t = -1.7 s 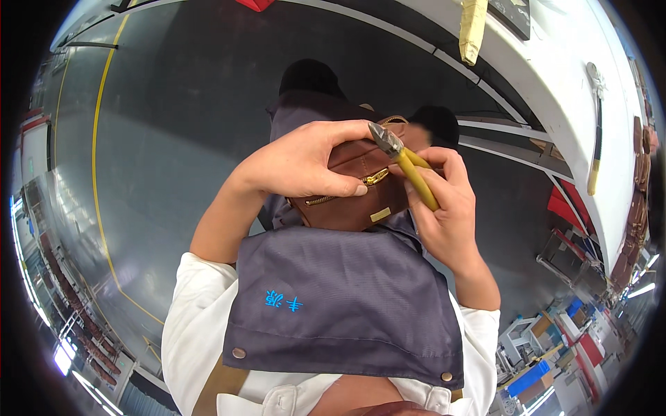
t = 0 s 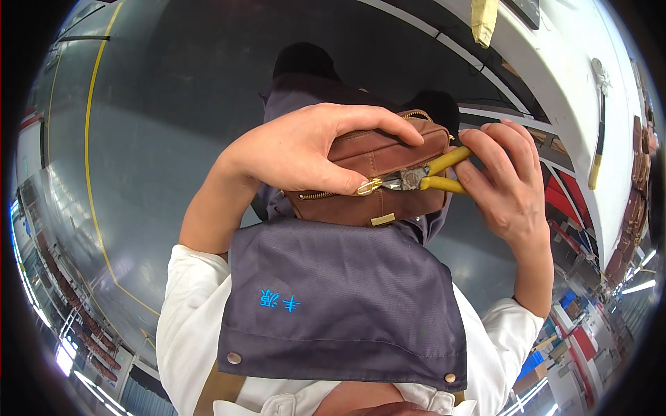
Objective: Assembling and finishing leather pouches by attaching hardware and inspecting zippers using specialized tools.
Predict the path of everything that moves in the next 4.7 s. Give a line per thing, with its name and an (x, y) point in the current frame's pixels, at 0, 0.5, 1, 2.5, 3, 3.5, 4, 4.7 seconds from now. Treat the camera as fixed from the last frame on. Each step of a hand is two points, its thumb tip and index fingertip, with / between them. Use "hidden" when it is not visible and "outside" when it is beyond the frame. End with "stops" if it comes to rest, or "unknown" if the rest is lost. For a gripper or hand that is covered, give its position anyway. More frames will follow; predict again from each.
brown leather pouch with gold zippers: (369, 175) hidden hidden (341, 144) (364, 124) (368, 118) (351, 106) (360, 131)
yellow-handled pliers: (429, 176) (428, 179) (428, 181) (574, 53) stops
right hand: (465, 179)/(467, 164) (466, 186)/(465, 170) (464, 189)/(467, 175) (381, 110)/(358, 99) (388, 123)/(400, 101) (371, 155)/(387, 145) (369, 162)/(379, 161) (442, 140)/(452, 146)

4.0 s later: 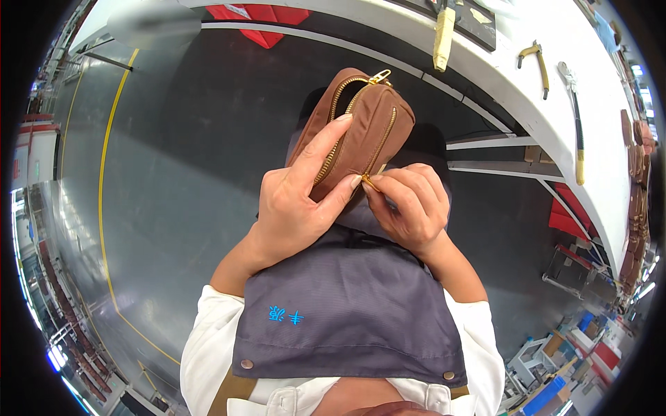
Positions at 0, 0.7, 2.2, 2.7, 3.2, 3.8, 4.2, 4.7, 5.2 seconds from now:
brown leather pouch with gold zippers: (352, 135) (359, 151) (289, 166) (287, 161) (302, 161) (293, 159) (292, 161) (291, 159) (300, 157)
left hand: (353, 177)/(347, 116) (355, 210)/(354, 164) (309, 199)/(299, 184) (308, 185)/(300, 177) (318, 187)/(311, 180) (314, 188)/(304, 187) (313, 190)/(301, 190) (309, 187)/(301, 181) (313, 186)/(309, 174)
right hand: (369, 184)/(376, 178) (425, 156)/(431, 155) (323, 180)/(313, 163) (329, 161)/(311, 152) (339, 164)/(331, 158) (331, 177)/(327, 167) (335, 184)/(326, 170) (337, 187)/(324, 173) (342, 176)/(330, 140)

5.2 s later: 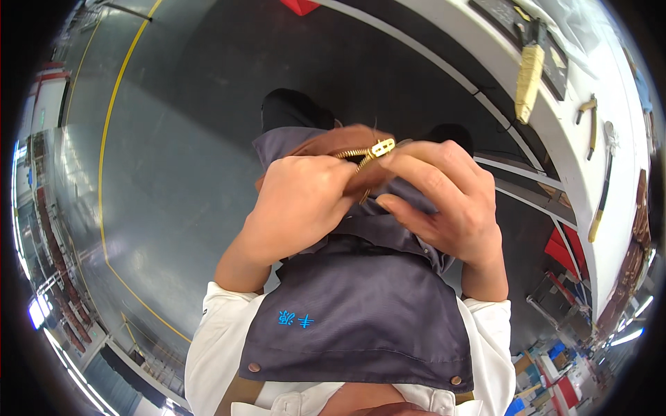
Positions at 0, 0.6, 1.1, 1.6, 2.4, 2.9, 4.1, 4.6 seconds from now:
brown leather pouch with gold zippers: (343, 158) (437, 153) (446, 122) (482, 123) (480, 102) (493, 106) (483, 93) (490, 96)
hammer with white-wrapped head: (607, 177) (607, 177) (607, 177) (607, 177) (607, 177) (605, 168) (564, 185) (619, 177)
left hand: (348, 189)/(346, 175) (441, 137)/(461, 112) (446, 162)/(441, 138) (480, 149)/(489, 136) (456, 149)/(498, 133) (475, 144)/(515, 129) (486, 149)/(524, 135) (482, 145)/(523, 131)
right hand: (389, 193)/(391, 157) (453, 159)/(459, 162) (471, 148)/(469, 155) (513, 160)/(493, 136) (518, 131)/(499, 117) (599, 180)/(603, 182) (556, 209)/(571, 180) (612, 193)/(617, 187)

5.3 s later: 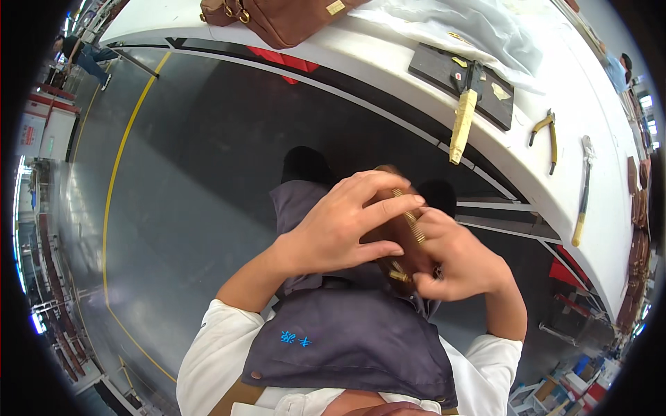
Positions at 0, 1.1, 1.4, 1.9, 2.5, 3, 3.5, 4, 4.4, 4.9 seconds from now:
brown leather pouch with gold zippers: (395, 231) (369, 216) (359, 215) (335, 231) (347, 235) (344, 238) (339, 242) (339, 250) stops
yellow-handled pliers: (544, 133) (544, 133) (544, 133) (544, 133) (544, 133) (558, 123) (512, 201) (373, 209) (374, 204) (394, 182)
left hand: (402, 242)/(415, 202) (347, 189)/(364, 184) (340, 185)/(352, 175) (327, 175)/(340, 164) (345, 231)/(359, 221) (357, 229)/(362, 219) (341, 223)/(366, 197) (351, 239)/(371, 199) (347, 244)/(365, 195) (344, 222)/(364, 195)
right hand: (423, 274)/(418, 259) (368, 223)/(375, 214) (377, 212)/(380, 189) (370, 197)/(360, 199) (510, 162)/(520, 152) (556, 134)/(560, 135) (507, 229)/(498, 219) (372, 239)/(376, 222) (382, 232)/(378, 222) (388, 204)/(380, 198)

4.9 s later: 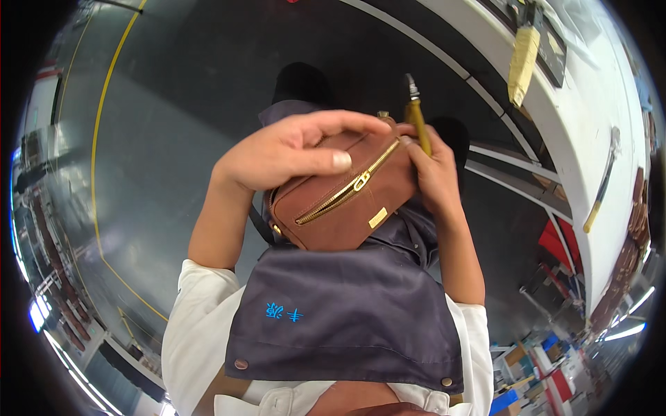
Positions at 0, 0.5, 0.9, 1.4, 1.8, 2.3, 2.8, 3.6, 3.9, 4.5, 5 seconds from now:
brown leather pouch with gold zippers: (343, 187) (330, 177) (335, 184) (354, 192) (343, 195) (346, 197) (354, 199) (355, 200) (360, 197) (337, 168) (326, 154)
yellow-handled pliers: (416, 114) (375, 134) (404, 133) (434, 165) (395, 173) (400, 194) (415, 197) (414, 199) (416, 195) (594, 122) (594, 122)
left hand: (357, 159)/(382, 126) (351, 98)/(366, 110) (343, 139)/(362, 126) (341, 192)/(371, 159) (352, 200)/(389, 146) (348, 200)/(392, 152) (352, 206)/(401, 164) (351, 206)/(403, 166) (352, 203)/(402, 162) (336, 145)/(355, 142) (332, 82)/(350, 89)
right hand: (404, 139)/(395, 130) (362, 142)/(355, 146) (385, 147)/(378, 143) (459, 183)/(444, 159) (403, 197)/(387, 182) (418, 207)/(401, 193) (443, 201)/(443, 184) (446, 208)/(443, 188) (446, 203)/(444, 187) (565, 147)/(573, 136) (374, 138)/(362, 125)

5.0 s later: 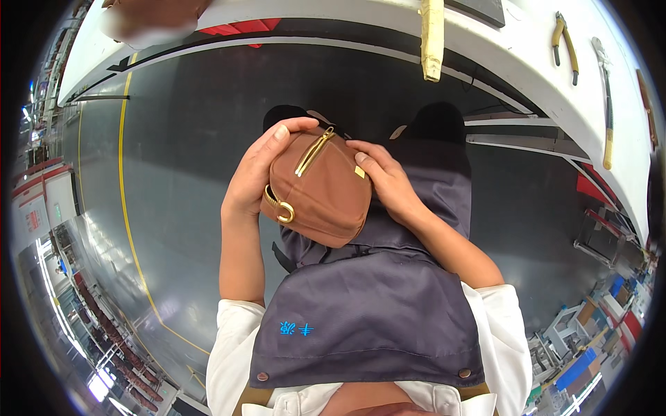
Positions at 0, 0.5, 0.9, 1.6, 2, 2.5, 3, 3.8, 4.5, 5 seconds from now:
brown leather pouch with gold zippers: (317, 186) (339, 185) (348, 177) (351, 183) (345, 175) (330, 190) (330, 195) (332, 175) stops
left hand: (289, 126)/(313, 122) (334, 186)/(347, 134) (344, 176)/(354, 130) (348, 159)/(357, 130) (347, 157)/(357, 128) (293, 124)/(323, 136) (310, 151)/(326, 140) (324, 183)/(334, 138) (329, 185)/(335, 140) (329, 178)/(338, 146)
right hand: (359, 155)/(348, 146) (357, 157)/(362, 138) (365, 157)/(367, 150) (364, 168)/(360, 165) (366, 163)/(361, 153) (348, 159)/(332, 163) (363, 149)/(359, 133) (370, 165)/(356, 150) (363, 163)/(353, 150) (371, 161)/(364, 155)

